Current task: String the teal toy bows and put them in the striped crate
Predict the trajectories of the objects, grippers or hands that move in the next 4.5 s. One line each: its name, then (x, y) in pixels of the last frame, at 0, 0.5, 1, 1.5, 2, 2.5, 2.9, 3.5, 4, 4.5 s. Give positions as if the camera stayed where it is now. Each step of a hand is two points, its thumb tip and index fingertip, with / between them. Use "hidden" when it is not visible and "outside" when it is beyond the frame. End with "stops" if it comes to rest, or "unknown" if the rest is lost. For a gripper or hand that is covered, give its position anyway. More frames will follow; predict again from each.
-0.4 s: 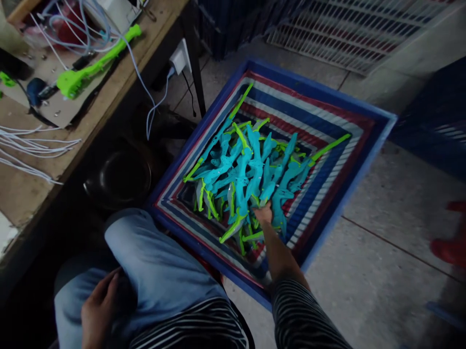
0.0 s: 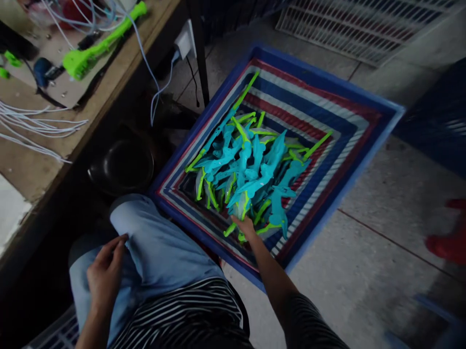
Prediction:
teal and green toy bow: hidden (236, 164) (227, 195) (74, 343) (65, 312) (82, 298) (79, 286) (75, 272) (74, 267) (74, 273)
teal and green toy bow: hidden (257, 166) (242, 211) (101, 333) (105, 310) (128, 295) (121, 301) (109, 310) stops
teal and green toy bow: hidden hidden (263, 227) outside (118, 320) (153, 289) (162, 283) (173, 277) (180, 273) (180, 273)
small green plastic cap: hidden hidden hidden hidden hidden hidden hidden hidden outside (57, 278)
left hand: (123, 244)/(124, 239) (219, 217)/(212, 207) (172, 266)/(176, 245) (58, 344)/(78, 309) outside (135, 329)/(125, 303) unknown

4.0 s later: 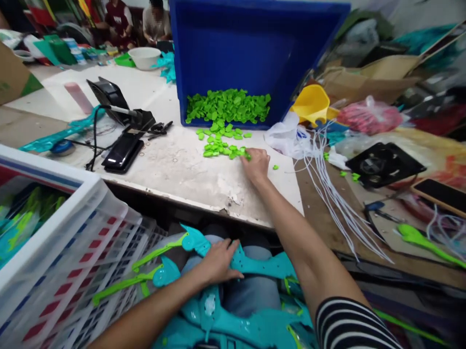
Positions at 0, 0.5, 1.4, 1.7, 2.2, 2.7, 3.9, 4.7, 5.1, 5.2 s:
teal and green toy bow: (234, 260) (239, 270) (250, 281) (250, 281) (245, 278) (243, 275) (242, 271) (253, 281) (250, 279) (250, 279)
small green plastic cap: (246, 155) (246, 271) (294, 254) (257, 276) (247, 270) (244, 272) (245, 262) hidden hidden hidden
small green plastic cap: hidden hidden (250, 209) (232, 185) (228, 180) (228, 180) (228, 180) (263, 203) (258, 264) (256, 284)
left hand: (242, 283)/(240, 242) (243, 254)/(245, 252) (246, 205)/(248, 205) (229, 181)/(230, 177) (242, 235)/(244, 233) (257, 269)/(244, 264) (241, 294)/(250, 266) (255, 278)/(248, 269) (251, 264)/(246, 267) (252, 265)/(247, 267)
right hand: (240, 154)/(244, 153) (250, 281)/(244, 269) (285, 258)/(289, 249) (255, 280)/(251, 269) (246, 278)/(241, 269) (242, 276)/(239, 268) (240, 201)/(235, 194) (265, 201)/(264, 198) (258, 267)/(256, 256) (255, 289)/(252, 277)

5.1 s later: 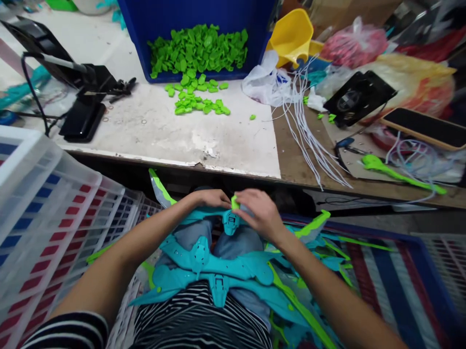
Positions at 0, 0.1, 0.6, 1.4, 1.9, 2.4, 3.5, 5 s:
teal and green toy bow: (230, 218) (230, 218) (232, 218) (226, 209) (224, 214) (219, 211) (234, 217) (204, 208)
small green plastic cap: hidden hidden hidden (228, 204) (224, 205) (220, 207) (234, 212) hidden
small green plastic cap: (234, 203) (234, 219) (232, 222) hidden hidden hidden hidden hidden
white bow string: hidden hidden hidden hidden (316, 162) (348, 210) (340, 222) (180, 212)
left hand: (232, 208)/(229, 212) (233, 208)/(230, 212) (235, 215)/(232, 214) (221, 215)/(231, 209) (223, 226)/(238, 217) (296, 251)/(298, 252) (269, 232)/(268, 235) (141, 170)/(141, 176)
right hand: (235, 205)/(233, 197) (233, 223)/(231, 215) (230, 225)/(232, 219) (302, 205)/(298, 197) (338, 195)/(326, 186) (353, 268)/(348, 267) (328, 263)/(344, 252) (211, 211)/(204, 203)

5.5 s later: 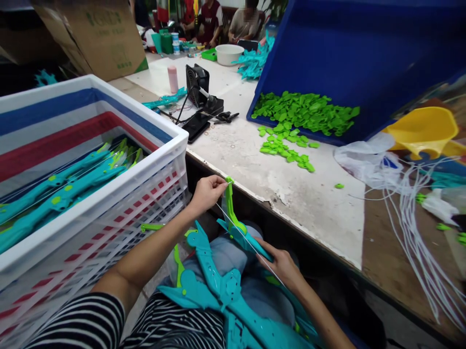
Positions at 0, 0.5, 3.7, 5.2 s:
teal and green toy bow: (255, 246) (260, 254) (218, 231) (5, 130)
white bow string: (246, 239) (239, 233) (215, 209) outside
left hand: (227, 183)/(226, 187) (230, 187)/(224, 184) (214, 191)/(218, 191) outside
right hand: (258, 253)/(250, 239) (254, 237)/(250, 227) (212, 191)/(219, 191) (274, 287)/(268, 266)

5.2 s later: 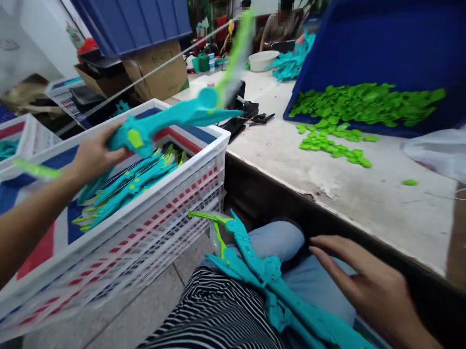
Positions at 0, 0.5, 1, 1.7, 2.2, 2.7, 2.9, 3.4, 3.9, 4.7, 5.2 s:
teal and green toy bow: (269, 274) (263, 277) (291, 262) (301, 265) (301, 265) (300, 265) (300, 263) (303, 260) (303, 260) (309, 257) (311, 256)
teal and green toy bow: (277, 310) (277, 310) (277, 310) (270, 298) (275, 304) (284, 301) stops
small green plastic cap: hidden hidden hidden (366, 161) (372, 214) (354, 236) (314, 266) (301, 263) (303, 263) hidden hidden
right hand: (321, 256)/(314, 244) (271, 310)/(271, 277) (312, 283)/(306, 263) (367, 164)/(364, 158) (382, 218)/(369, 210) (347, 238)/(348, 228) (311, 270)/(306, 263) (302, 265)/(301, 260) (314, 244)/(310, 239) (386, 211)/(380, 217) (363, 213)/(365, 213)

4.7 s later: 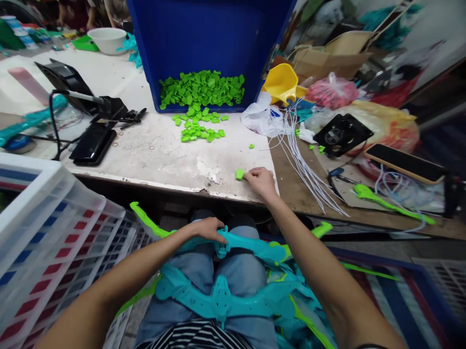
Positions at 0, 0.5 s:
left hand: (225, 244)/(219, 238) (232, 231)/(216, 233)
right hand: (245, 174)/(245, 178) (234, 186)/(236, 184)

